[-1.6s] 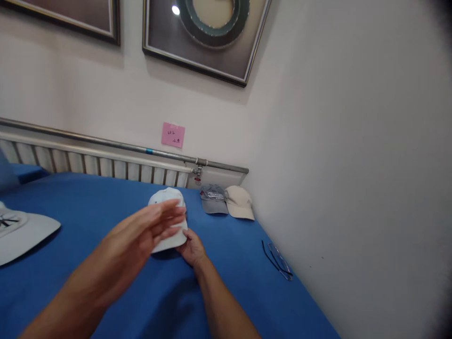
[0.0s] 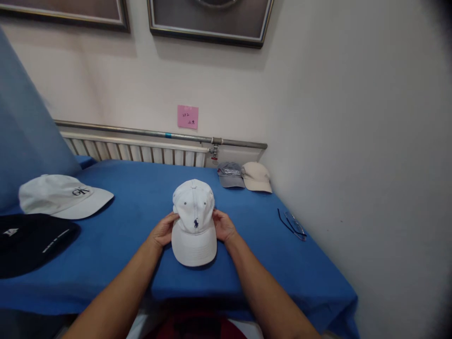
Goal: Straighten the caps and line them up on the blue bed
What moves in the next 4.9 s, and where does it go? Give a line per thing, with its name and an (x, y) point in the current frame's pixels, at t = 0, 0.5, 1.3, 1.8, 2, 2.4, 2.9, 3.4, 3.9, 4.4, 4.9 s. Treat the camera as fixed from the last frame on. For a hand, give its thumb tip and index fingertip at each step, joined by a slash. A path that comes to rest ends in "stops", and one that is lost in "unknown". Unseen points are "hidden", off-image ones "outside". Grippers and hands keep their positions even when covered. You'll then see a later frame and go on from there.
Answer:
white cap with navy polo logo: (194, 222) (193, 219) (186, 205) (189, 207) (190, 207) (188, 208) stops
right hand: (209, 213)/(209, 211) (208, 211)/(207, 209) (202, 215)/(201, 206) (204, 213)/(204, 207) (205, 213)/(206, 207) (207, 213)/(206, 208) (193, 220)/(191, 209) (193, 220)/(192, 211) (194, 221)/(192, 213) (202, 218)/(199, 219) (204, 218)/(201, 220)

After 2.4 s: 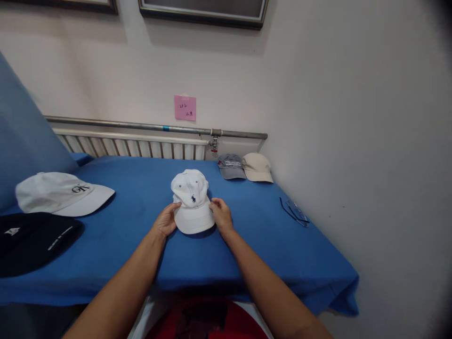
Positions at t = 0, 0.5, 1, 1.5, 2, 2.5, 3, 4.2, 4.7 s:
right hand: (211, 205)/(210, 200) (198, 212)/(196, 201) (198, 212)/(196, 203) (199, 213)/(197, 205) (207, 210)/(203, 210) (208, 209)/(206, 212) (206, 215)/(206, 212) (207, 220)/(208, 216) (207, 221)/(208, 216)

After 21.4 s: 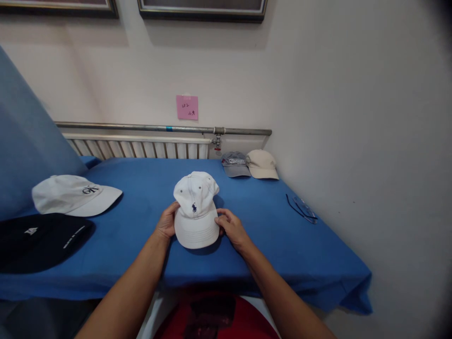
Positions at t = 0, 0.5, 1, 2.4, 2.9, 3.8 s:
white cap with navy polo logo: (196, 210) (190, 209) (191, 210) (202, 224) (202, 226) (205, 227)
right hand: (216, 218)/(214, 213) (213, 223)/(210, 215) (213, 223)/(211, 214) (225, 207)/(225, 207) (224, 208)/(224, 208) unknown

